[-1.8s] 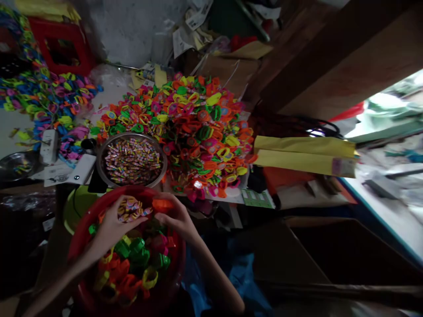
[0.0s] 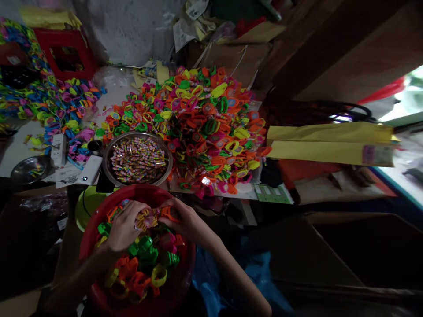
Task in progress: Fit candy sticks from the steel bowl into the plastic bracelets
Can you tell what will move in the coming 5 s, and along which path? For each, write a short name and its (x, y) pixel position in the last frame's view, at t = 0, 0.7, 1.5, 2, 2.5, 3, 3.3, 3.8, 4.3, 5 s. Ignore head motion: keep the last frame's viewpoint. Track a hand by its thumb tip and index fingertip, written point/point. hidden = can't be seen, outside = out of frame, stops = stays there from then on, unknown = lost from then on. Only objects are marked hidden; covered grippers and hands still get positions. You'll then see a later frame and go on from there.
bunch of wrapped candy sticks: (145, 219) (153, 235) (134, 209) (142, 221) (146, 227) (143, 214) (139, 209) (140, 213) (146, 220) (145, 217)
green plastic bracelet: hidden hidden hidden hidden hidden (163, 223) (161, 216) (168, 210) (166, 216) (166, 219)
left hand: (138, 216)/(148, 210) (149, 223)/(158, 223) (144, 213)/(139, 204) (150, 231)/(152, 210) (155, 231)/(159, 213) (154, 223)/(150, 214) (151, 217)/(146, 208) (150, 221)/(155, 207) (154, 230)/(159, 214) (151, 224)/(152, 211)
right hand: (160, 221)/(161, 210) (162, 227)/(163, 223) (229, 135)/(237, 113) (139, 233)/(133, 203) (139, 242)/(128, 209) (161, 204)/(158, 198) (163, 225)/(157, 209) (169, 221)/(168, 199) (169, 220)/(165, 210) (164, 223)/(162, 217)

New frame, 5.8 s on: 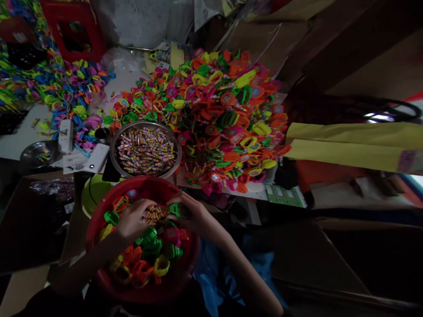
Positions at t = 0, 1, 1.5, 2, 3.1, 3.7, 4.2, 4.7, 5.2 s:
bunch of wrapped candy sticks: (154, 215) (157, 229) (131, 209) (130, 209) (141, 215) (141, 219) (138, 216) (136, 212) (128, 204)
orange plastic bracelet: hidden hidden hidden hidden (169, 204) (166, 211) (163, 217) (163, 218) (232, 76)
left hand: (148, 219)/(156, 207) (150, 225)/(163, 221) (136, 214)/(136, 206) (136, 214)/(134, 205) (145, 224)/(145, 214) (142, 226)/(145, 215) (148, 226)/(145, 217) (148, 221)/(143, 214) (137, 209)/(135, 204)
right hand: (169, 218)/(167, 207) (168, 222)/(169, 218) unknown

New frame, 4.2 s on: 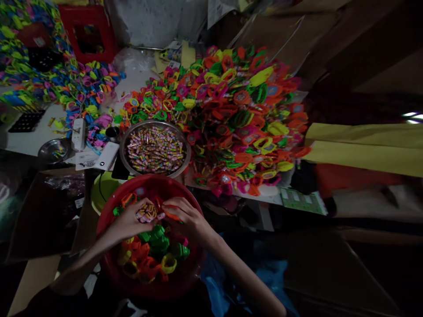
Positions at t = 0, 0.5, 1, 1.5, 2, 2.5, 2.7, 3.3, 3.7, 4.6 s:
bunch of wrapped candy sticks: (147, 212) (145, 209) (137, 201) (135, 200) (142, 206) (143, 208) (145, 208) (150, 212) (147, 209) (148, 216)
orange plastic bracelet: (172, 214) (172, 216) (250, 71) hidden hidden hidden hidden hidden hidden hidden
orange plastic bracelet: hidden hidden hidden hidden (165, 203) (162, 208) (162, 212) (181, 212) (180, 213) (172, 221)
left hand: (156, 223)/(154, 214) (156, 218)/(151, 210) (146, 206)/(144, 201) (146, 204)/(145, 200) (151, 213)/(148, 207) (154, 218)/(152, 210) (154, 215)/(152, 209) (160, 217)/(156, 208) (160, 215)/(156, 210) (151, 221)/(154, 215)
right hand: (168, 219)/(160, 210) (166, 221)/(158, 217) (262, 154)/(300, 120) (163, 211)/(154, 198) (165, 214)/(164, 193) (159, 221)/(157, 202) (161, 222)/(157, 208) (176, 216)/(174, 210) (172, 221)/(174, 214) (165, 225)/(163, 218)

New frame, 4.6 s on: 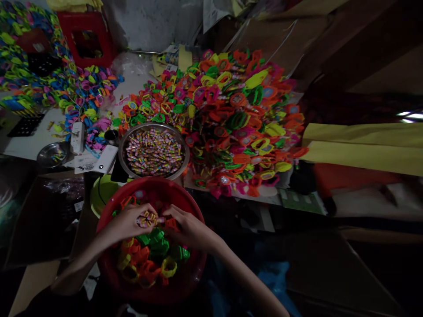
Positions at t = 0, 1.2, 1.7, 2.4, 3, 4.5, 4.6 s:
bunch of wrapped candy sticks: (147, 219) (130, 211) (131, 208) (134, 209) (135, 207) (150, 217) (150, 217)
left hand: (151, 225)/(153, 218) (137, 217)/(138, 211) (140, 212)/(136, 206) (143, 214)/(143, 208) (145, 210)/(144, 204) (139, 219)/(154, 205) (140, 220)/(155, 205)
right hand: (164, 229)/(162, 221) (190, 236)/(187, 235) (168, 195)/(160, 188) (153, 200)/(153, 196) (155, 204)/(152, 201) (159, 208)/(158, 197) (159, 208)/(158, 198)

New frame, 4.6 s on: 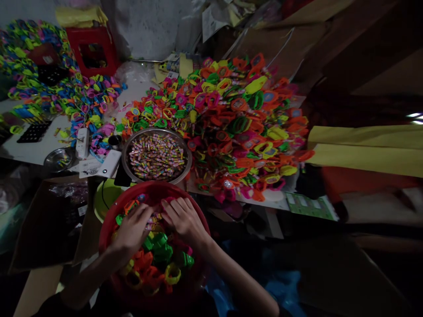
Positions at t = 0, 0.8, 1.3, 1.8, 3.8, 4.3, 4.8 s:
bunch of wrapped candy sticks: (153, 221) (155, 220) (154, 220) (154, 224) (139, 222) (138, 222) hidden
pink plastic bracelet: (163, 209) (166, 206) (163, 208) (163, 211) (171, 213) (166, 210) (173, 217)
left hand: (143, 224)/(158, 209) (144, 224)/(159, 208) (141, 226)/(157, 208) (143, 227)/(157, 212) (157, 224)/(155, 224) (155, 223)/(155, 225) unknown
right hand: (162, 213)/(161, 202) (164, 211)/(164, 200) (162, 211)/(161, 200) (162, 215)/(160, 206) (158, 225)/(163, 217) (157, 219)/(156, 217) (158, 224)/(160, 206)

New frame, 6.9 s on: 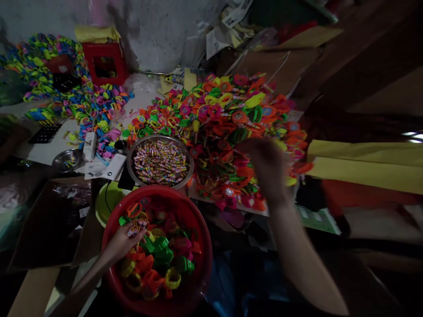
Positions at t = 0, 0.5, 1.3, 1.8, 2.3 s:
bunch of wrapped candy sticks: (137, 228) (143, 228) (149, 217) (152, 218) (154, 217)
left hand: (147, 230)/(146, 231) (150, 231)/(153, 227) (154, 220)/(156, 214) (160, 219)/(162, 218) (163, 219)/(162, 221)
right hand: (242, 154)/(236, 147) (148, 209)/(147, 205) (173, 216)/(162, 208) (168, 218)/(168, 207) (170, 220)/(169, 208)

